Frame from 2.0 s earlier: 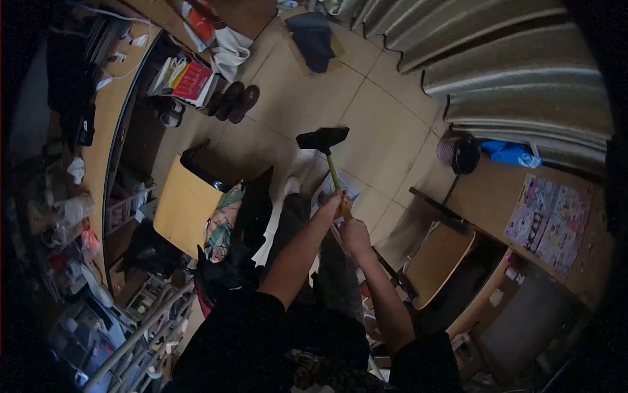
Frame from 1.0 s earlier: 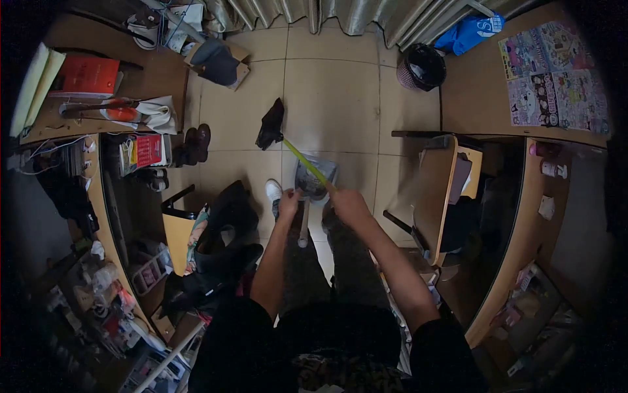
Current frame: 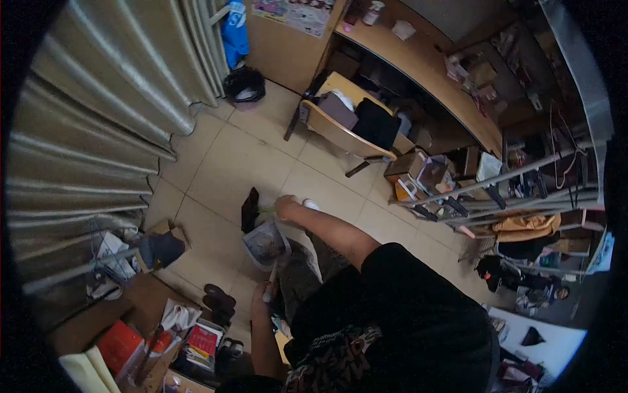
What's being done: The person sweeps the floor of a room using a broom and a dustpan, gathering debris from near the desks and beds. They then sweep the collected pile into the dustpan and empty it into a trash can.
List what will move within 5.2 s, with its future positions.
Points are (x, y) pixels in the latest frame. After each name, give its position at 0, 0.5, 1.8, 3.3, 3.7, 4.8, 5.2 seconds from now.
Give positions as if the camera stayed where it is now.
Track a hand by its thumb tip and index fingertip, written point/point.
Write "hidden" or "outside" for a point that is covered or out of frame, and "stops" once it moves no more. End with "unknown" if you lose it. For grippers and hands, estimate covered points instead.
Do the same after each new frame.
broom with green handle and black head: (263, 211) (233, 184) (241, 183) (260, 151) (293, 137) (276, 79) (276, 89)
gray long-handled dustpan: (267, 246) (258, 242) (226, 234) (197, 220) (202, 188) (214, 139) (216, 135)
left hand: (268, 283)/(273, 286) (262, 277)/(268, 274) (214, 284)/(218, 283) (203, 237)/(207, 239) (193, 197)/(199, 198) (189, 109)/(190, 113) (198, 100)/(199, 103)
right hand: (283, 213)/(284, 210) (249, 199)/(247, 198) (267, 206)/(269, 207) (294, 158)/(293, 157) (325, 153)/(322, 149) (274, 103)/(276, 105) (276, 112)/(275, 116)

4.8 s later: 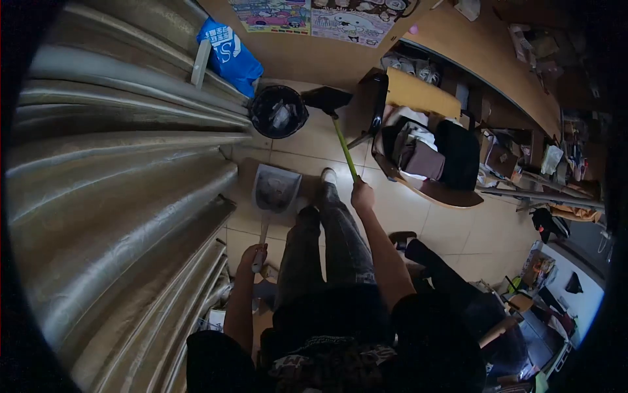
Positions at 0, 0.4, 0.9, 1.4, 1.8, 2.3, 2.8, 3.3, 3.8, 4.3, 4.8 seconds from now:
broom with green handle and black head: (342, 140) (348, 156) (344, 117) (347, 152) (320, 104) (342, 139) (355, 216) (385, 218) (431, 266) (443, 210) (395, 252)
gray long-handled dustpan: (275, 191) (277, 176) (296, 156) (283, 158) (273, 149) (282, 156) (297, 172) (325, 191) (370, 224) (391, 223) (373, 208)
left hand: (265, 248)/(267, 248) (264, 225)/(269, 230) (274, 212)/(282, 214) (254, 208)/(258, 211) (238, 198)/(240, 201) (233, 191)/(238, 196) (247, 197)/(253, 204) (279, 220)/(284, 224) (330, 249)/(334, 252) (347, 252)/(351, 257) (327, 223)/(329, 229)
right hand: (357, 186)/(357, 182) (364, 200)/(364, 203) (352, 159)/(354, 160) (357, 190)/(358, 193) (332, 134)/(331, 136) (343, 183)/(344, 186) (358, 257)/(358, 257) (389, 252)/(387, 252) (433, 294)/(432, 291) (430, 240)/(427, 238) (378, 289)/(377, 286)

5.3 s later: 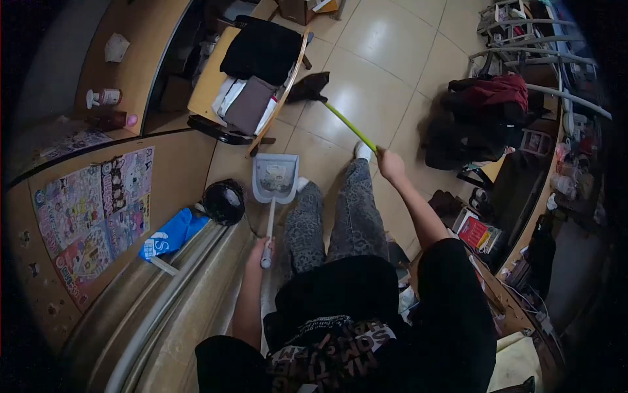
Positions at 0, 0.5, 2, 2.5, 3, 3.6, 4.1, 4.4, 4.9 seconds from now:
broom with green handle and black head: (342, 118) (385, 144) (393, 143) (373, 50) (390, 83) (364, 19) (406, 81) (434, 54) (408, 76)
gray long-handled dustpan: (275, 179) (300, 166) (322, 179) (311, 182) (314, 142) (332, 107) (333, 110) (328, 116) (320, 145)
left hand: (269, 237)/(274, 240) (292, 222)/(297, 224) (333, 246)/(338, 247) (320, 247)/(324, 247) (329, 209)/(332, 209) (336, 187)/(340, 186) (334, 184)/(339, 185) (331, 199)/(334, 198) (337, 223)/(341, 223)
right hand: (379, 154)/(380, 152) (412, 184)/(412, 183) (423, 173)/(421, 168) (394, 79)/(395, 84) (424, 118)/(428, 126) (384, 46)/(389, 52) (435, 118)/(436, 128) (455, 88)/(454, 94) (412, 116)/(416, 117)

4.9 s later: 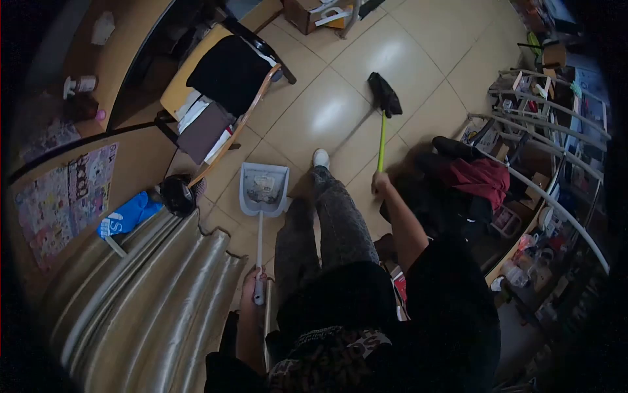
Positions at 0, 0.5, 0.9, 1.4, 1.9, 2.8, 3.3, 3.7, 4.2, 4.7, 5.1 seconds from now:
broom with green handle and black head: (383, 136) (298, 184) (254, 140) (299, 186) (223, 236) (198, 228) (197, 241) (204, 248) (213, 250) (254, 223) (227, 228)
gray long-handled dustpan: (264, 190) (240, 225) (230, 234) (225, 250) (231, 274) (239, 290) (228, 295) (234, 298) (241, 288) (240, 284) (252, 278)
left hand: (259, 268)/(263, 268) (252, 285)/(255, 286) (256, 296)/(259, 295) (257, 295)/(260, 295) (269, 313)/(272, 314) (264, 318)/(269, 318) (265, 324)/(268, 324) (264, 325)/(267, 325) (270, 320)/(273, 321) (272, 318)/(274, 320) (289, 316)/(292, 315)
right hand: (371, 180)/(375, 181) (326, 217)/(330, 224) (265, 154)/(272, 154) (345, 219)/(348, 215) (257, 239)/(261, 233) (231, 241)/(239, 242) (227, 255)/(240, 256) (231, 259)/(244, 260) (237, 253)/(245, 249) (286, 222)/(293, 216) (260, 221)/(268, 214)

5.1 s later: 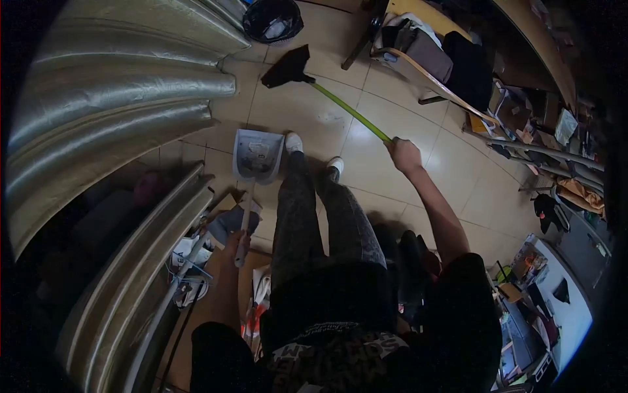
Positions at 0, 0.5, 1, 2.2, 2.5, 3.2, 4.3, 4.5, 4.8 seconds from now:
broom with green handle and black head: (341, 103) (376, 149) (319, 96) (407, 153) (369, 186) (381, 184) (318, 123) (331, 150) (342, 193)
gray long-handled dustpan: (257, 156) (265, 163) (250, 118) (329, 107) (349, 108) (354, 97) (352, 95) (352, 93) (349, 86)
left hand: (242, 231)/(246, 233) (247, 230)/(250, 233) (215, 182)/(219, 185) (262, 119)/(262, 125) (284, 108)/(282, 114) (306, 72)/(302, 75) (326, 77)/(322, 79) (321, 71)/(318, 72) (320, 62)/(316, 63)
right hand: (387, 144)/(396, 150) (408, 187)/(413, 191) (346, 134)/(353, 140) (388, 192)/(382, 200) (341, 223)/(334, 229) (341, 213)/(324, 215) (266, 161)/(250, 160) (275, 191)/(262, 189) (297, 213)/(282, 211)

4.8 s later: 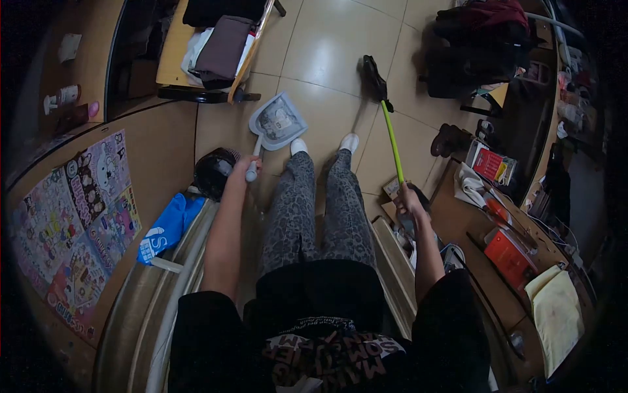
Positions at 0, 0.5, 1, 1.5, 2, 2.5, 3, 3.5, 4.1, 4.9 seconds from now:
broom with green handle and black head: (391, 131) (342, 153) (340, 146) (308, 147) (365, 144) (349, 161) (324, 140) (294, 133) (287, 117) (268, 151)
gray long-handled dustpan: (278, 122) (277, 122) (273, 123) (263, 129) (272, 125) (280, 117) (255, 130) (243, 154) (240, 162) (245, 187)
left hand: (258, 155)/(258, 160) (261, 154)/(262, 157) (252, 161)/(252, 164) (243, 167)/(243, 171) (247, 164)/(248, 167) (258, 147)/(259, 150) (249, 169)/(249, 171) (255, 183)/(255, 186) (262, 195)/(266, 196) (296, 226)/(297, 225)
right hand: (404, 182)/(399, 196) (355, 204)/(352, 221) (372, 206)/(368, 220) (327, 197)/(326, 212) (386, 206)/(379, 219) (347, 209)/(340, 219) (362, 199)/(360, 213) (327, 164)/(328, 179) (344, 141)/(346, 153) (342, 154)/(346, 161)

